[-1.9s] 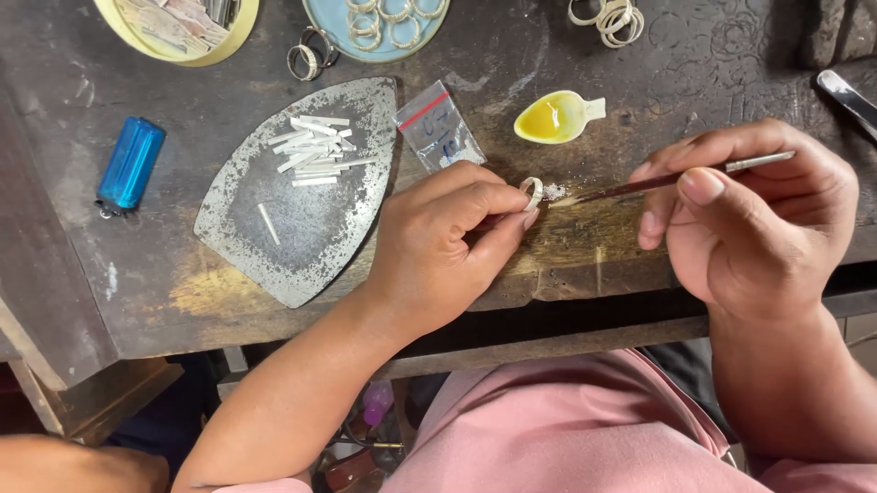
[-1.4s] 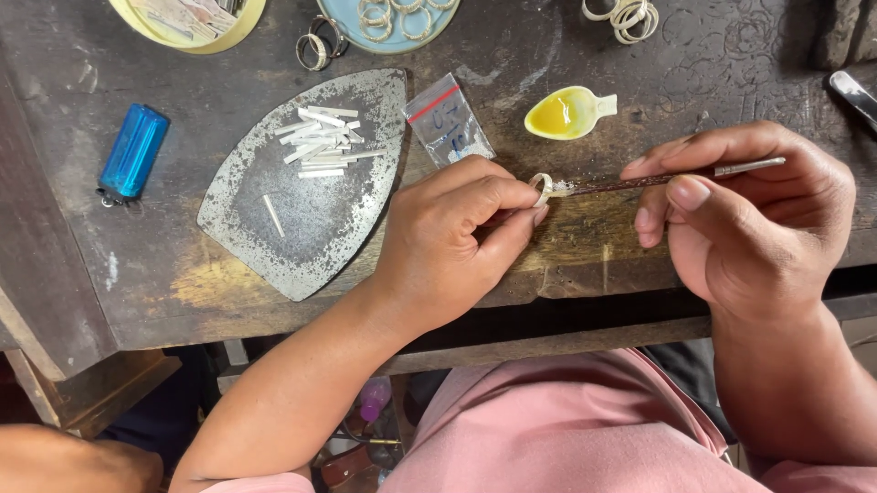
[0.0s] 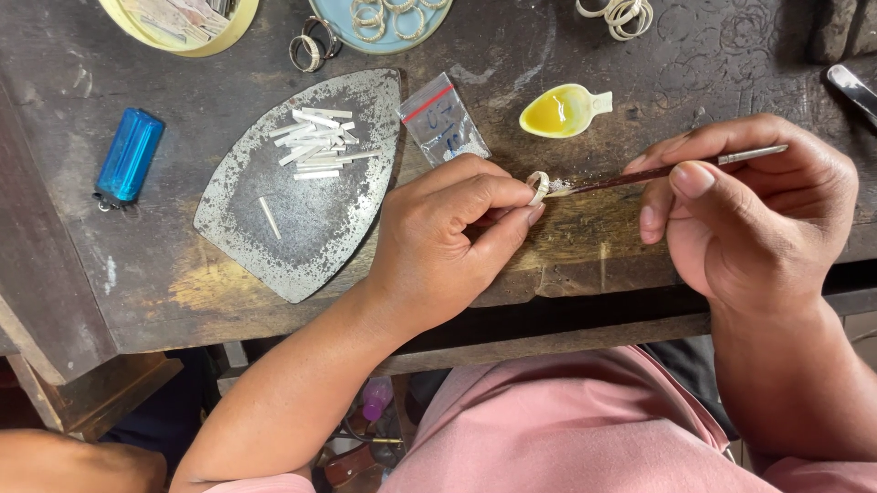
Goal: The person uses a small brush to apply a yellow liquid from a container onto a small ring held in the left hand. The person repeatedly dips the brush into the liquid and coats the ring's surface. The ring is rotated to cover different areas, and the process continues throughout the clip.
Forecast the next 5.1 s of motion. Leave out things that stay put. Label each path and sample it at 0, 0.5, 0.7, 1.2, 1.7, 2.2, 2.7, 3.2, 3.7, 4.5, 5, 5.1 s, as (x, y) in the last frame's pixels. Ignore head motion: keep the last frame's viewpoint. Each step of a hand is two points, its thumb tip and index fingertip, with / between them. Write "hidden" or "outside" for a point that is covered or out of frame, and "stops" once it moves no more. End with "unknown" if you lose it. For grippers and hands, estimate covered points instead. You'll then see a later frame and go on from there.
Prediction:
small silver ring: (537, 186) (536, 187) (538, 187) (540, 188) (540, 189) (528, 182) (519, 175) (528, 171) (533, 168) (535, 157) (544, 150) (542, 148)
thin brown-handled brush: (666, 171) (667, 170) (667, 171) (684, 165) (714, 140) (716, 146) (708, 145) (699, 138) (706, 133) (737, 93) (685, 74) (682, 76)
left hand: (536, 202)/(530, 205) (536, 202)/(530, 205) (537, 201)/(532, 204) (538, 201)/(533, 204) (532, 207)/(527, 193) (521, 209)/(512, 189) (508, 202)/(504, 183) (522, 200)/(512, 181) (527, 188)/(523, 168) (525, 170)/(527, 156) (527, 156)/(529, 146) (525, 153)/(527, 143)
right hand: (679, 170)/(677, 162) (682, 170)/(678, 162) (683, 171)/(679, 164) (699, 163)/(695, 162) (736, 134)/(722, 138) (729, 135)/(716, 144) (726, 138)/(715, 143) (725, 130)/(716, 139) (733, 127)/(729, 132) (754, 92)/(741, 86) (686, 64)/(694, 69) (683, 64)/(692, 69)

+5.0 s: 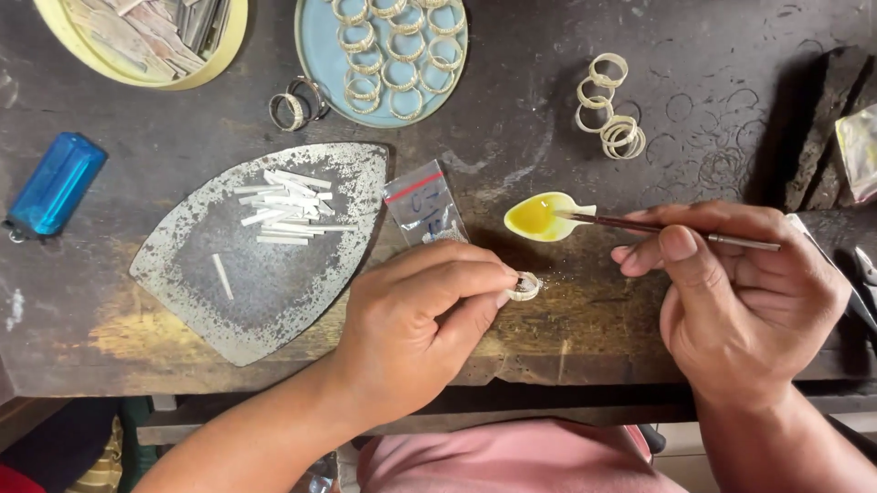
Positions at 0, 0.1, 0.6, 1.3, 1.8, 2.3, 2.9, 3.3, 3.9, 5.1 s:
small silver ring: (523, 286) (523, 283) (524, 282) (532, 301) (537, 307) (536, 308) (539, 307) (524, 292) (516, 291) (516, 290)
thin brown-handled brush: (666, 230) (663, 229) (661, 230) (684, 296) (660, 302) (655, 302) (686, 283) (662, 259) (670, 287) (634, 341)
left hand: (506, 284)/(510, 281) (504, 280)/(508, 277) (506, 281)/(510, 277) (520, 303)/(519, 308) (517, 306)/(526, 314) (515, 304)/(527, 314) (524, 306)/(529, 314) (513, 306)/(518, 298) (495, 303)/(503, 299) (493, 297)/(506, 298)
right hand: (669, 225)/(674, 224) (666, 221)/(673, 224) (662, 225)/(675, 226) (714, 297)/(704, 294) (673, 307)/(674, 293) (664, 306)/(665, 292) (702, 285)/(707, 279) (657, 255)/(672, 254) (666, 287)/(682, 275) (629, 338)/(640, 330)

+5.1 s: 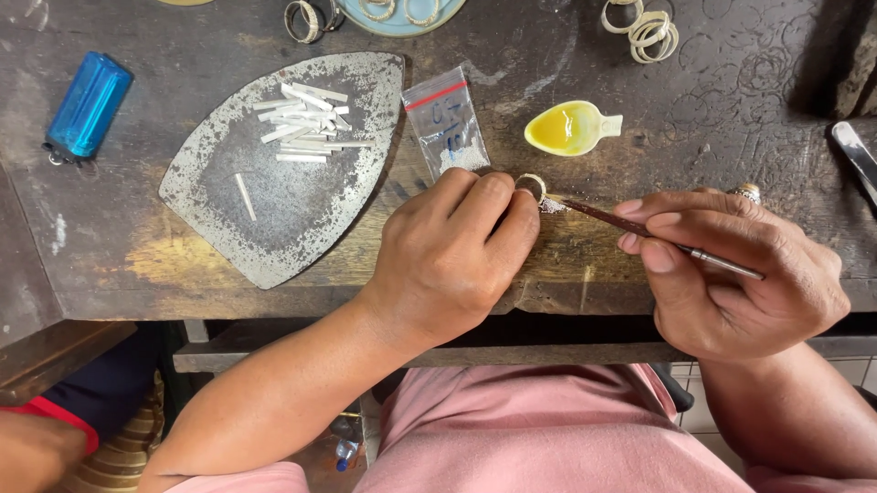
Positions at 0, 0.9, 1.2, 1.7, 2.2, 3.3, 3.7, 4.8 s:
small silver ring: (530, 189) (531, 189) (532, 188) (531, 189) (534, 187) (548, 247) (510, 288) (536, 292)
thin brown-handled brush: (655, 236) (655, 243) (656, 237) (655, 235) (655, 242) (718, 215) (708, 244) (722, 236)
left hand: (506, 196)/(520, 200) (510, 197)/(520, 201) (507, 197)/(517, 202) (506, 196)/(519, 199) (510, 196)/(522, 196) (537, 256)/(541, 261) (510, 299)/(508, 304) (533, 304)/(534, 304)
right hand: (650, 232)/(663, 225) (648, 232)/(656, 224) (650, 226)/(662, 220) (654, 224)/(662, 220) (646, 236)/(659, 224) (735, 214)/(720, 201) (733, 252)/(721, 235) (753, 235)/(744, 226)

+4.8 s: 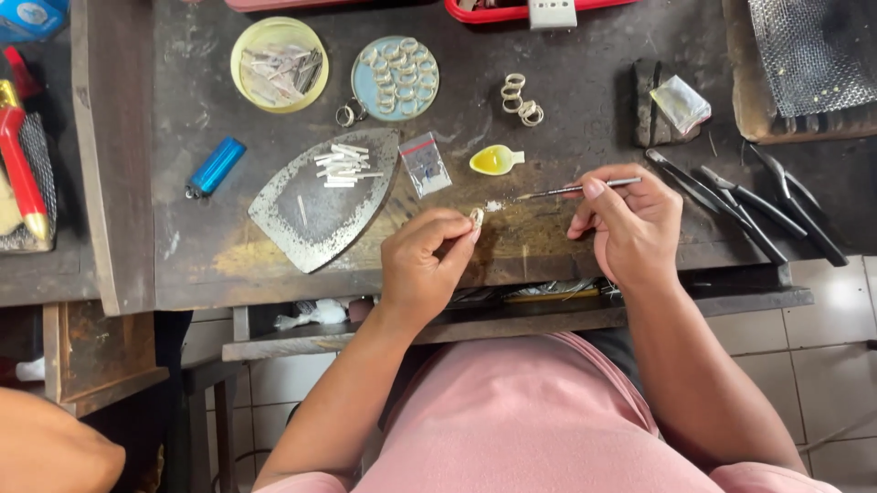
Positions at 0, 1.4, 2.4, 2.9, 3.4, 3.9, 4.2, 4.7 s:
small silver ring: (476, 219) (481, 194) stops
thin brown-handled brush: (577, 189) (560, 170) (546, 169) (556, 166) (552, 166) (560, 180) stops
left hand: (476, 230)/(475, 224) (483, 200)/(478, 201) (483, 199)/(479, 199) (483, 198)/(479, 199) stops
right hand: (588, 182)/(587, 183) (565, 160)/(565, 168) (547, 158)/(546, 167) (559, 156)/(558, 163) (554, 156)/(553, 164) (572, 169)/(566, 174) stops

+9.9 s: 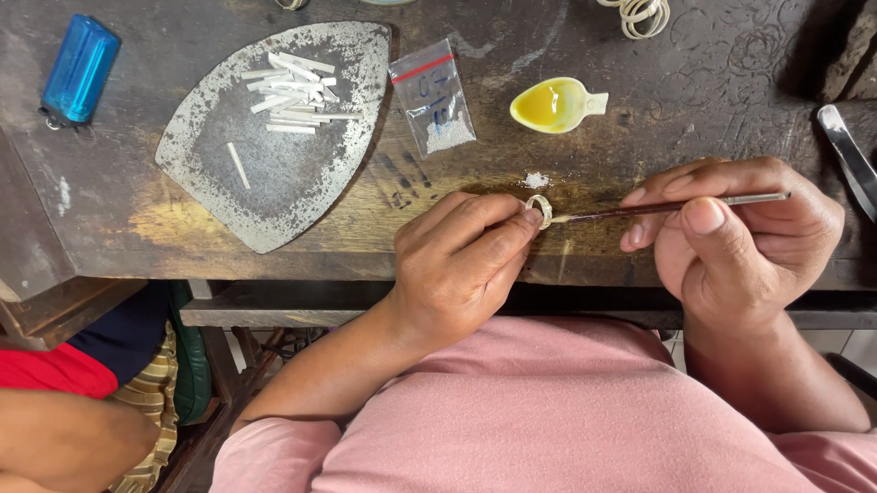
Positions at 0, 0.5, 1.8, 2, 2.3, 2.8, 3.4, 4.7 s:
thin brown-handled brush: (670, 207) (670, 208) (673, 209) (673, 209) (672, 210) (676, 208) (686, 196) (679, 196)
right hand: (698, 202)/(682, 191) (695, 205)/(685, 190) (701, 206)/(687, 193) (702, 206)/(688, 193) (698, 205)/(688, 196) (707, 201)/(694, 195) (720, 188)/(702, 185) (713, 184)/(698, 182)

